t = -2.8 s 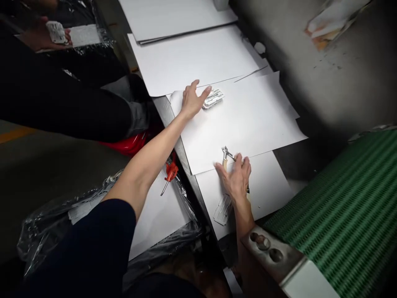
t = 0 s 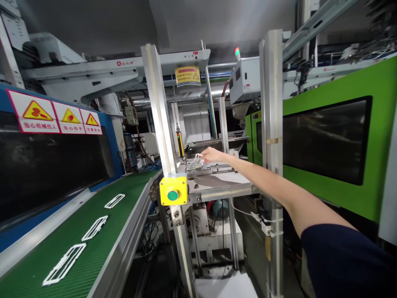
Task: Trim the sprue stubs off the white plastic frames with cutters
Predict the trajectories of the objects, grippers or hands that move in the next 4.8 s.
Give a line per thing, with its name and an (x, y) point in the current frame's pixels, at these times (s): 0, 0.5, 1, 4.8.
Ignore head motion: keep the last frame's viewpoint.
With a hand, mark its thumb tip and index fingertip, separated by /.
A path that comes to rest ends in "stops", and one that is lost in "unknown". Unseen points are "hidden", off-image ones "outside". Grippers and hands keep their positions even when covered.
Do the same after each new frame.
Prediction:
white plastic frame: (65, 263) (65, 263) (65, 263) outside
right hand: (199, 158)/(200, 161) (201, 169)/(201, 173) (196, 160)/(191, 156) unknown

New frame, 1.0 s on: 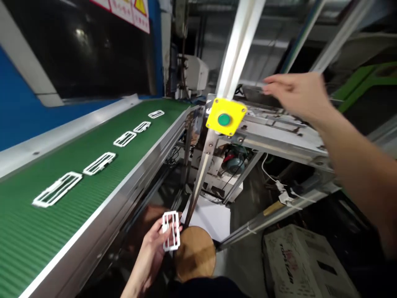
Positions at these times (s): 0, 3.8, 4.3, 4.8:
white plastic frame: (58, 189) (13, 212) outside outside
left hand: (173, 227)/(172, 217) outside outside outside
right hand: (268, 90)/(260, 84) (155, 284)/(180, 273) outside unknown

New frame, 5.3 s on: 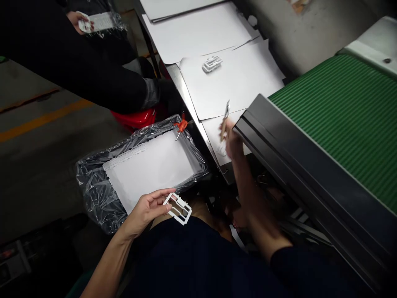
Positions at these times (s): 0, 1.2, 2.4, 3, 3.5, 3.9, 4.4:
cutters with beige handles: (225, 121) (267, 217) (264, 227) (256, 227) (258, 262) (268, 271) (277, 278)
white plastic frame: (178, 208) (236, 222) (240, 230) (236, 237) (237, 265) (245, 272) (250, 276)
left hand: (173, 205)/(178, 190) (229, 212)/(237, 197) (240, 213)/(232, 211) (243, 219)/(233, 220) (245, 243)/(236, 246) (255, 249)/(246, 253) (259, 256)/(250, 258)
right hand: (230, 122)/(221, 120) (260, 227)/(249, 216) (251, 237)/(252, 225) (243, 241)/(241, 226) (270, 289)/(262, 260) outside/(277, 276) outside/(295, 295)

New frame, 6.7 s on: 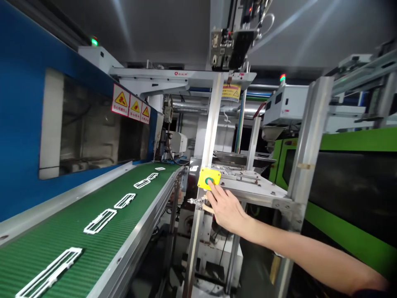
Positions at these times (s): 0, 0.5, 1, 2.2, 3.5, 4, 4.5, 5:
cutters with beige handles: (202, 204) (196, 214) (178, 286) outside hidden outside (24, 282) hidden
white plastic frame: (53, 273) (53, 273) (53, 273) (53, 273) (53, 273) (53, 273) outside hidden
right hand: (219, 206)/(207, 194) (209, 217)/(201, 208) outside/(176, 297) unknown

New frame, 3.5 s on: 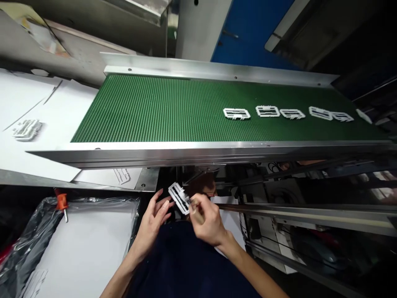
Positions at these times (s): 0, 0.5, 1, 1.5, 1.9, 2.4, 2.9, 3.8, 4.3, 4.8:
cutters with beige handles: (194, 208) (242, 102) (242, 101) (191, 191) (196, 195) (195, 196) (179, 228) (190, 237) (188, 239) (187, 239)
white plastic frame: (180, 198) (164, 207) (153, 217) (146, 226) (143, 224) (146, 227) hidden hidden hidden hidden
white plastic frame: (236, 113) (236, 113) (232, 105) (173, 200) (167, 201) (171, 204) (168, 246) (166, 257) (166, 260) (168, 262)
left hand: (168, 203)/(164, 190) (157, 190)/(167, 185) (149, 193)/(156, 193) (153, 202)/(157, 196) (151, 201)/(149, 196) (157, 206)/(153, 200) (168, 233)/(170, 234) (168, 238)/(161, 246) (168, 240)/(162, 248) (171, 243)/(164, 250)
right hand: (190, 211)/(188, 204) (245, 116)/(245, 104) (241, 113)/(241, 106) (182, 213)/(184, 205) (186, 217)/(187, 202) (178, 209)/(184, 199) (168, 247)/(172, 233) (204, 242)/(193, 230) (208, 239)/(198, 232) (206, 233)/(199, 233)

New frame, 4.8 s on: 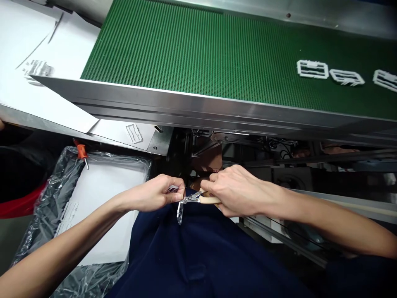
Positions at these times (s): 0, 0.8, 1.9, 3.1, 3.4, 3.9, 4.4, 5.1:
cutters with beige handles: (200, 197) (205, 167) (198, 182) (215, 157) (216, 157) (168, 198) (264, 127) (326, 31)
white plastic frame: hidden (162, 205) (161, 200) (168, 181) (168, 181) (174, 171) (174, 177) (176, 188)
white plastic frame: (181, 211) (173, 199) (169, 198) (188, 161) (188, 161) (174, 169) (174, 176) (176, 187)
white plastic frame: (313, 70) (313, 70) (313, 70) (313, 70) (313, 70) (313, 70) (313, 70) (312, 54)
left hand: (185, 197)/(178, 201) (180, 180)/(187, 179) (168, 174)/(188, 178) (173, 155)/(180, 156) (174, 157)/(177, 158) (170, 152)/(180, 154) (166, 153)/(179, 158) (182, 174)/(182, 177)
right hand: (220, 195)/(213, 193) (198, 175)/(199, 173) (210, 185)/(204, 180) (203, 164)/(207, 162) (203, 165)/(205, 162) (183, 194)/(174, 189) (242, 143)/(244, 132) (329, 63)/(327, 45)

